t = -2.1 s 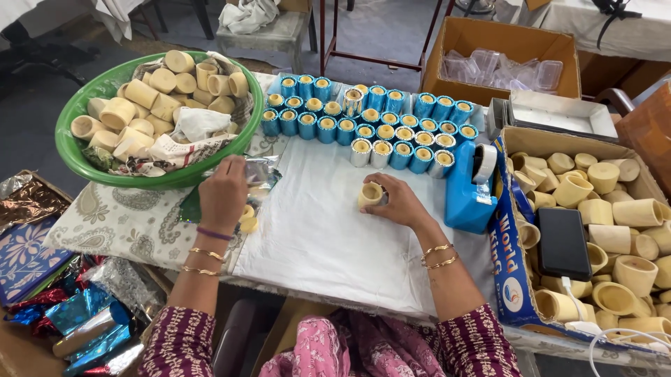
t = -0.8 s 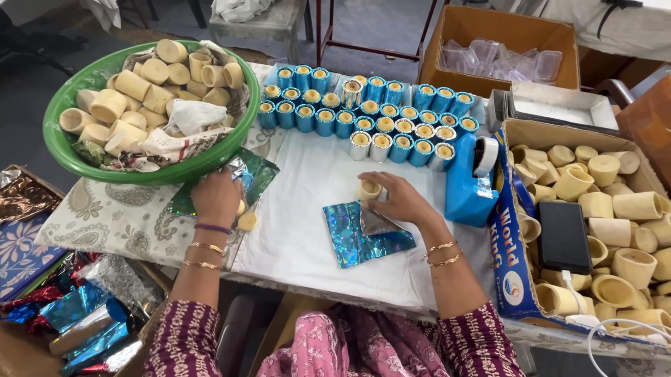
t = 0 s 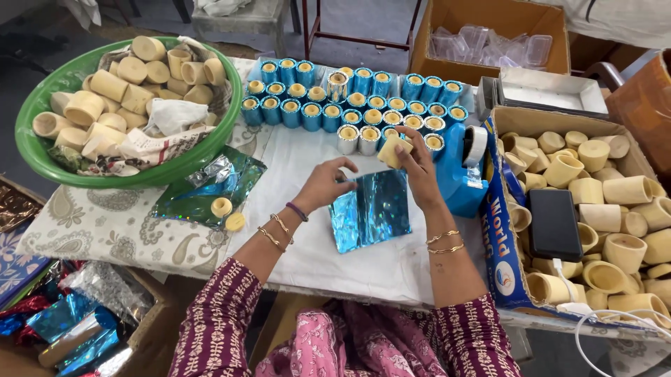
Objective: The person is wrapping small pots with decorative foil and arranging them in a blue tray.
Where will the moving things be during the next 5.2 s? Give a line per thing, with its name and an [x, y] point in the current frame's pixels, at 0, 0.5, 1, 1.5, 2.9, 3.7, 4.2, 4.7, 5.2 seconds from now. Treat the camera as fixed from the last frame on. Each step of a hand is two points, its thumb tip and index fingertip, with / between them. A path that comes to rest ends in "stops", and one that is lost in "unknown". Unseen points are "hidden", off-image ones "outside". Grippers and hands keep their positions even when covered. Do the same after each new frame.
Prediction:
small cream pot: [394, 152] [375, 179] [373, 178] [414, 159] [410, 158] [409, 159] [388, 171] stops
blue holographic foil sheet: [370, 210] [345, 194] [345, 200] [386, 168] [378, 169] [374, 176] [367, 171] [357, 166] [356, 181]
blue holographic foil sheet: hidden hidden hidden [347, 225] [208, 184] [198, 190] [186, 198] [186, 198] hidden
blue holographic foil sheet: hidden hidden hidden hidden hidden hidden hidden [340, 183] [212, 187]
left hand: [355, 185]/[352, 178] [337, 171]/[328, 168] [339, 174]/[336, 183] [337, 203]/[314, 187] [192, 191]/[171, 190] [209, 187]/[199, 188] [357, 180]/[353, 168] [331, 155]/[335, 166] [194, 196]/[189, 195]
right hand: [398, 146]/[396, 131] [366, 194]/[364, 175] [354, 188]/[363, 181] [398, 155]/[405, 152] [392, 154]/[402, 151] [391, 155]/[397, 155] [379, 161]/[383, 163] [379, 163]/[380, 161] [375, 166]/[376, 159]

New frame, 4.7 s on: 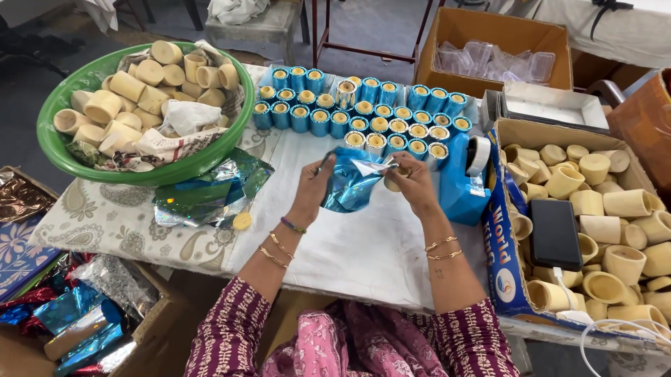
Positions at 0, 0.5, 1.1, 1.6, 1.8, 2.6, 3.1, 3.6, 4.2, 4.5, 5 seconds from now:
small cream pot: [394, 179] [393, 181] [394, 180] [394, 183] [394, 183] [425, 168] [414, 196] [394, 201] [391, 191] [413, 209] [382, 179]
blue holographic foil sheet: [362, 173] [362, 187] [362, 186] [364, 188] [365, 186] [373, 181] [375, 189] [370, 194] [358, 197] [362, 202] [369, 212]
blue holographic foil sheet: [346, 188] [222, 190] [192, 199] [193, 195] stops
left hand: [337, 162]/[341, 172] [202, 198]/[197, 197] [226, 201]/[204, 188] [234, 184]/[222, 184] [259, 181]/[249, 177] [353, 180]/[364, 166] [356, 183]/[359, 184] [361, 185]/[364, 180] [371, 169]/[376, 166] [365, 171]/[364, 171] [375, 184]/[370, 174]
right hand: [383, 171]/[385, 169] [379, 174]/[380, 167] [379, 171]/[387, 174] [383, 175]/[385, 170] [384, 177]/[386, 168] [414, 160]/[427, 140] [400, 199]/[391, 176] [382, 216]/[372, 178] [376, 209]/[381, 191] [394, 217]/[390, 211] [379, 197]/[391, 163]

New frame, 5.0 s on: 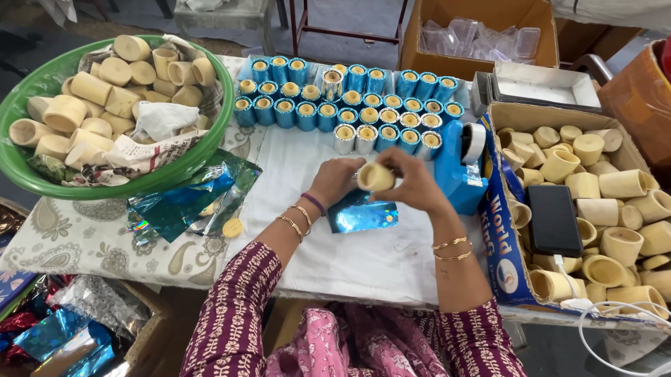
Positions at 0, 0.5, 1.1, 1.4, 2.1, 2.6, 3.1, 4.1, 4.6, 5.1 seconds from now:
small cream pot: [375, 177] [363, 190] [374, 186] [369, 191] [363, 194] [365, 198] [361, 187] [358, 192] [357, 191] [365, 189]
blue holographic foil sheet: [363, 209] [358, 205] [365, 186] [363, 187] [362, 192] [358, 196] [364, 185] [368, 187] stops
left hand: [367, 180]/[361, 170] [363, 194]/[362, 177] [365, 207]/[368, 187] [366, 197]/[366, 187] [360, 183]/[360, 175] [362, 181]/[366, 172] [368, 162]/[364, 157] [364, 190]/[360, 187] stops
right hand: [372, 195]/[383, 160] [369, 214]/[370, 182] [388, 200]/[386, 194] [372, 205]/[372, 179] [370, 208]/[372, 190] [371, 211]/[367, 192] [371, 195]/[367, 185] [489, 174]/[491, 176] [479, 169]/[483, 174] [478, 188]/[495, 172]

